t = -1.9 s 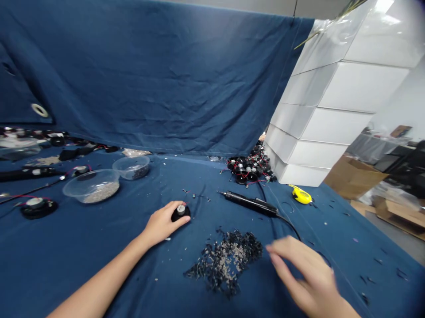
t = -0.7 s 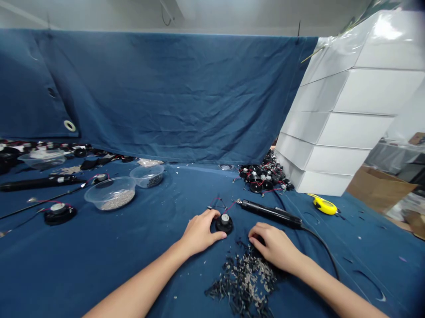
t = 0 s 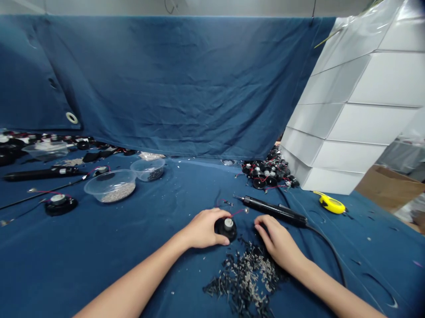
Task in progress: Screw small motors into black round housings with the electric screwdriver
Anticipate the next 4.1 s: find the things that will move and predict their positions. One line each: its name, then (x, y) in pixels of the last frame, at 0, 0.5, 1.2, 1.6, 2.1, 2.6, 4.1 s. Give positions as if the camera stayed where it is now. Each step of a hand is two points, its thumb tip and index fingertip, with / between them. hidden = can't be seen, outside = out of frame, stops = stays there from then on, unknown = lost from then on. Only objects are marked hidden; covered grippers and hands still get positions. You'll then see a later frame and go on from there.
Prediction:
black round housing with small motor and red wires: (227, 228) (231, 224) (235, 227) (240, 233) stops
left hand: (230, 244)/(234, 218) (230, 238)/(232, 214) (238, 248)/(239, 215) (242, 251)/(242, 226) stops
right hand: (259, 226)/(256, 227) (257, 228)/(253, 225) (256, 229)/(253, 227) (247, 238)/(243, 239) (251, 243)/(248, 244) (250, 241)/(244, 240) (249, 245)/(246, 246)

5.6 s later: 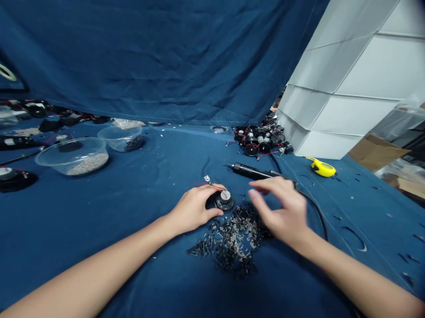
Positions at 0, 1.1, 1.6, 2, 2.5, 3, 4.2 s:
left hand: (223, 213)/(227, 193) (225, 217)/(227, 192) (224, 217)/(227, 192) (208, 191)/(211, 181) (198, 180)/(203, 173) (215, 215)/(224, 186) (218, 214)/(226, 190)

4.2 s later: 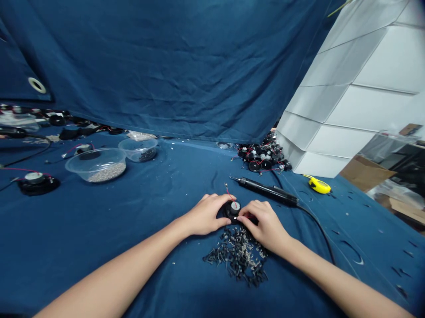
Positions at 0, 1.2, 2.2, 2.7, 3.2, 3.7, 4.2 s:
left hand: (231, 222)/(238, 200) (237, 215)/(237, 200) stops
right hand: (240, 217)/(241, 219) (237, 217)/(246, 219) (241, 218)/(238, 217) (243, 217)/(240, 217) (257, 247)/(254, 249) (260, 237)/(257, 243) (251, 223)/(247, 222)

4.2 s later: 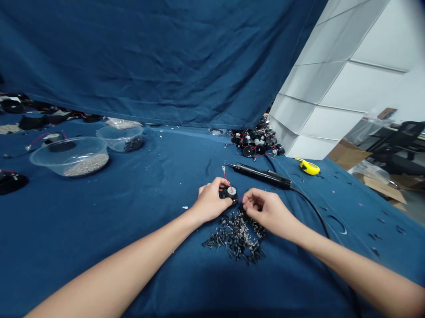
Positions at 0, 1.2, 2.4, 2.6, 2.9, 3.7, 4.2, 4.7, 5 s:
right hand: (248, 208)/(243, 207) (241, 205)/(236, 207) (241, 205)/(235, 202) (243, 212)/(241, 212) (239, 212)/(238, 215) (237, 211)/(239, 214) (254, 204)/(262, 215) (249, 207)/(253, 212) (247, 200)/(253, 208)

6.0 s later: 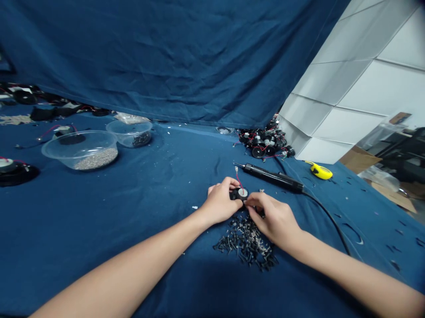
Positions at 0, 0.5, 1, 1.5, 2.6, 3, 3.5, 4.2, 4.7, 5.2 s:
black corded electric screwdriver: (273, 178) (273, 178) (273, 178) (273, 178) (273, 178) (273, 178) (273, 178) (269, 178) (291, 155) hidden
right hand: (252, 207)/(248, 203) (251, 208)/(251, 212) (250, 208)/(249, 209) (251, 209)/(245, 211) (251, 207)/(245, 202) (251, 208)/(246, 206) (250, 207)/(243, 206) (273, 173)/(278, 170) (284, 159)/(291, 149) unknown

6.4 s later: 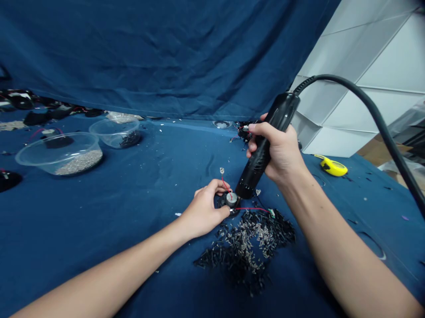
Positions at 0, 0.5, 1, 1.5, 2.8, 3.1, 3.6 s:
right hand: (252, 128)/(265, 121) (250, 129)/(265, 123) (247, 129)/(266, 122) (248, 129)/(266, 122) (247, 128)/(265, 121) (243, 128)/(263, 120) (238, 132)/(258, 119)

